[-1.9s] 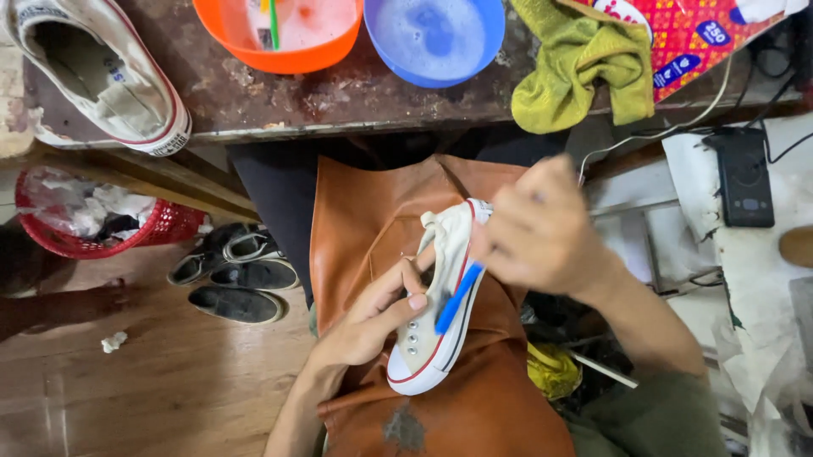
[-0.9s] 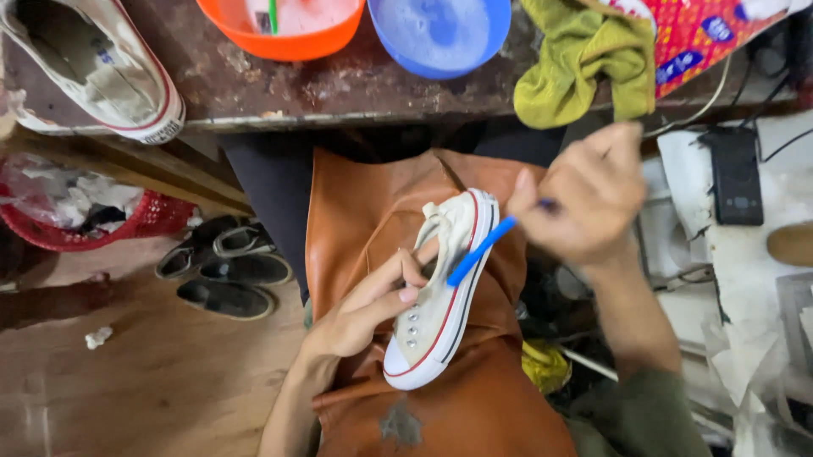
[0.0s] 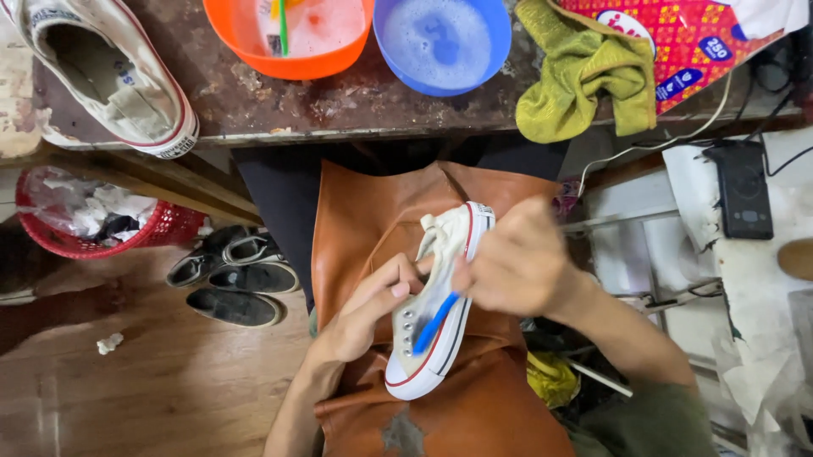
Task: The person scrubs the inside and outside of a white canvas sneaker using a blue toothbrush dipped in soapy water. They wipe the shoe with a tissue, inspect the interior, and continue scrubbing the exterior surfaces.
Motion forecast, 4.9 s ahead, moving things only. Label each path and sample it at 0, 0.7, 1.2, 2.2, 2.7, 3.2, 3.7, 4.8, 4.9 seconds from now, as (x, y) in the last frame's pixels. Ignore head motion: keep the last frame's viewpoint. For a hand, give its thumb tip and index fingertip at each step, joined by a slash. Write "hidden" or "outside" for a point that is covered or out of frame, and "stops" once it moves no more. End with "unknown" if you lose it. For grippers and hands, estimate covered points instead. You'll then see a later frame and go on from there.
white canvas sneaker with red stripe: (440, 302) (442, 304) (444, 302) (458, 301) (466, 304) (460, 307) (467, 308) (451, 304) (448, 307)
blue toothbrush: (447, 306) (498, 231) (482, 274) (520, 254) (516, 279) (496, 305) (518, 281) (487, 287) (477, 305)
left hand: (405, 283)/(414, 296) (409, 291)/(439, 263) (409, 301)/(440, 273) (452, 271)/(445, 296) (455, 283)/(449, 297) (458, 284)/(455, 293) (459, 283)/(454, 295) (449, 271)/(445, 282) (453, 275)/(451, 284)
right hand: (457, 250)/(485, 285) (533, 155)/(560, 191) (510, 188)/(525, 228) (544, 163)/(589, 201) (554, 201)/(553, 227) (496, 232)/(535, 259) (544, 209)/(539, 233) (512, 219)/(542, 265) (482, 255)/(495, 274)

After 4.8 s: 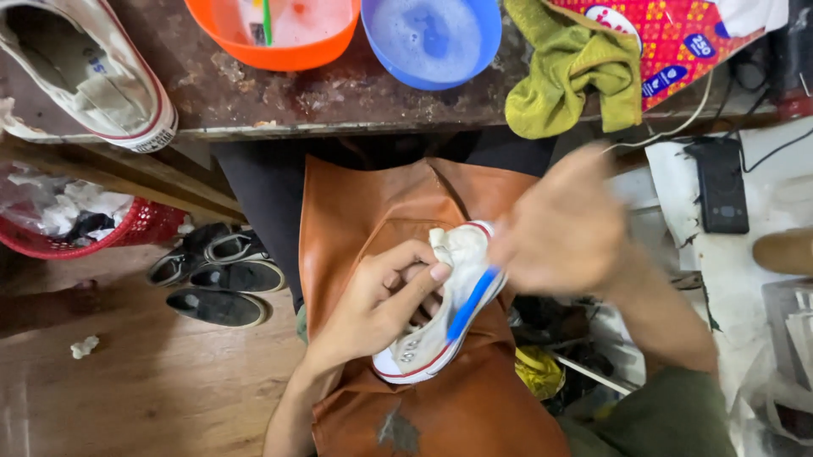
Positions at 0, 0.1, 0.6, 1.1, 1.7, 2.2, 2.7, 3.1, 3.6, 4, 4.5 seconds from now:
white canvas sneaker with red stripe: (445, 303) (442, 307) (432, 303) (436, 296) (433, 298) (433, 297) (431, 294) (430, 294) (436, 294) stops
blue toothbrush: (483, 287) (472, 305) (464, 299) (486, 256) (467, 280) (482, 249) (489, 226) (464, 284) (496, 244) (470, 289) (474, 281)
left hand: (443, 270)/(439, 282) (447, 275)/(445, 284) (437, 272)/(439, 278) (433, 264)/(431, 278) (433, 263)/(429, 275) (432, 264)/(430, 275) (427, 261)/(423, 281) (426, 263)/(418, 285) (425, 255)/(414, 280) (432, 262)/(427, 284) (422, 258)/(416, 279)
right hand: (507, 218)/(537, 264) (477, 254)/(490, 274) (461, 232)/(498, 258) (536, 174)/(535, 205) (481, 220)/(506, 246) (528, 170)/(540, 204) (529, 145)/(566, 184) (477, 225)/(494, 249) (550, 179)/(573, 221) (484, 226)/(511, 259) (493, 218)/(507, 248)

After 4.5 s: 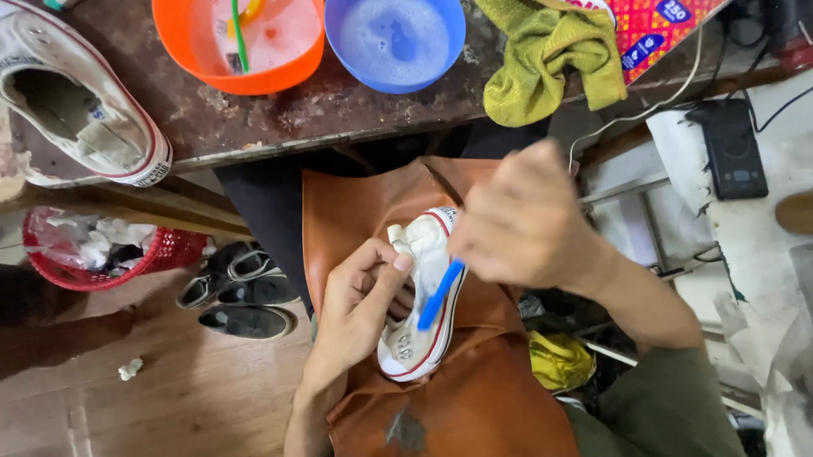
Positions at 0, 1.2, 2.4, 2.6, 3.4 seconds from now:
blue toothbrush: (450, 277) (439, 296) (453, 284) (445, 294) (469, 239)
left hand: (405, 258)/(402, 280) (412, 252)/(417, 265) (421, 258)/(424, 270) (418, 255)/(423, 267) (409, 254)/(404, 276)
right hand: (460, 213)/(480, 241) (439, 242)/(460, 260) (460, 224)/(486, 265) (454, 244)/(475, 285) (522, 166)/(539, 196)

